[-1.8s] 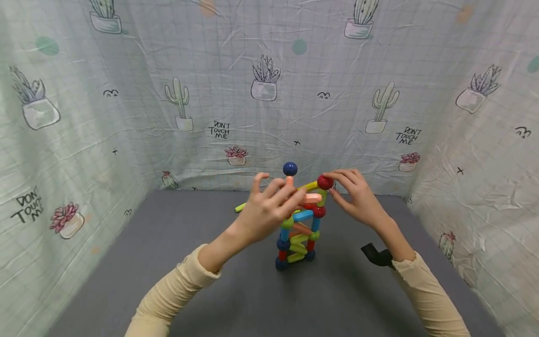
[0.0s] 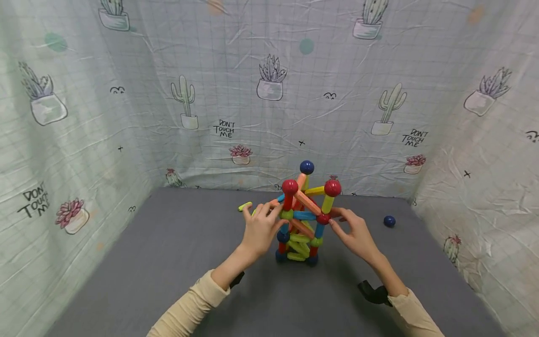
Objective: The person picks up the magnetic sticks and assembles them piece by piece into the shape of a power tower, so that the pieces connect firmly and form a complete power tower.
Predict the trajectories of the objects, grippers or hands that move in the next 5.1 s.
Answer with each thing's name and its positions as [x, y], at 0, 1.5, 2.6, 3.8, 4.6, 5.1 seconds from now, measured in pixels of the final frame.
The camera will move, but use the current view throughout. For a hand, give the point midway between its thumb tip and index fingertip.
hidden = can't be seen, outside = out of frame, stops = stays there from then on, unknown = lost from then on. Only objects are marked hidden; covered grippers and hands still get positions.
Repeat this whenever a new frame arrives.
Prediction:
short lime magnetic stick: [245, 206] [310, 184] [306, 186] [304, 177] stops
short lime magnetic stick: hidden hidden hidden [251, 208] [320, 191] [316, 189]
left hand: [285, 216] [304, 185] [282, 207] [250, 207] [320, 190] [288, 209]
right hand: [327, 218] [327, 197] [322, 229] [338, 192] [336, 194] [338, 207]

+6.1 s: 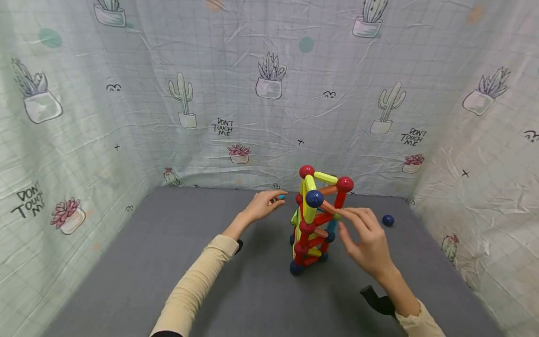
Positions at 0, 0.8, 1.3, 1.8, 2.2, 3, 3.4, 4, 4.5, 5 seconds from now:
short blue magnetic stick: [281, 197] [281, 198] [275, 209] [276, 209] [280, 163] [333, 187] [333, 189] [330, 191] [323, 191] [321, 192]
long orange magnetic stick: hidden hidden [250, 211] [250, 224] stops
left hand: [284, 199] [280, 200] [271, 211] [271, 206] [282, 167] [327, 194] [328, 195] [306, 227] [296, 218] [272, 217]
right hand: [335, 219] [350, 197] [346, 187] [345, 187] [345, 186] [346, 186] [346, 187] [341, 213] [340, 226] [351, 199]

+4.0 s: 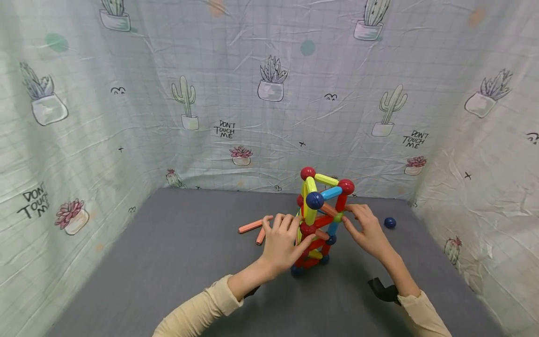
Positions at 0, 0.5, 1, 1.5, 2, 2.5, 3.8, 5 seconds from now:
long orange magnetic stick: [262, 235] [262, 235] [262, 235] [264, 224] [299, 164] stops
long orange magnetic stick: [251, 226] [251, 226] [251, 226] [251, 226] [251, 226] [251, 226] [318, 146] [328, 150]
left hand: [308, 228] [297, 219] [273, 219] [260, 228] [299, 167] [302, 166] [314, 145] [296, 213]
right hand: [342, 214] [341, 228] [352, 201] [337, 198] [337, 198] [337, 198] [337, 200] [339, 221]

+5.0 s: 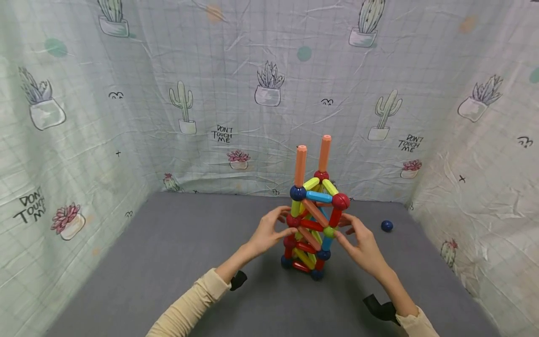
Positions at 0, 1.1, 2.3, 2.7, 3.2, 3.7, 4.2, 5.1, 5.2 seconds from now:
magnetic stick-and-ball tower: [312, 228] [282, 226] stops
short lime magnetic stick: [330, 187] [288, 193] stops
short lime magnetic stick: [311, 183] [286, 182] stops
long orange magnetic stick: [300, 166] [271, 152] stops
long orange magnetic stick: [324, 154] [306, 162] stops
long lime magnetic stick: hidden hidden [309, 225] [336, 184] [277, 178] [269, 173] [275, 172] stops
dark blue magnetic ball: [387, 226] [387, 226] [387, 226] [387, 226] [387, 226] [387, 226] [387, 224] [381, 213] [373, 198]
left hand: [294, 216] [261, 201] [273, 198] [273, 204] [271, 204] [273, 178] [279, 176] stops
right hand: [337, 224] [307, 229] [308, 224] [324, 190] [270, 186] [292, 188] [386, 214] [377, 212] [371, 197]

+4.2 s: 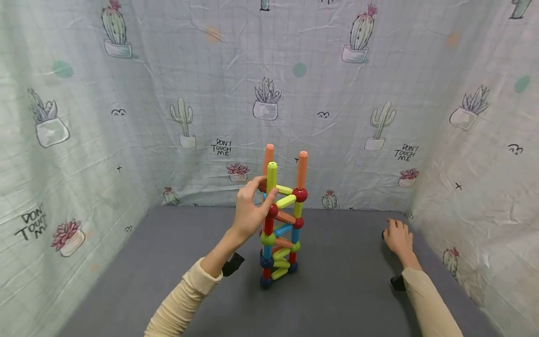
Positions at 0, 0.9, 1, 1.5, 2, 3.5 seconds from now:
long orange magnetic stick: [302, 169] [302, 169] [302, 169] [302, 169] [302, 169] [292, 177]
dark blue magnetic ball: [387, 234] [380, 223] [371, 207] [292, 153] [280, 156] [280, 156]
left hand: [275, 185] [274, 188] [274, 187] [274, 185] [275, 185] [266, 159]
right hand: [386, 224] [377, 221] [370, 206] [292, 152] [289, 148] [292, 168]

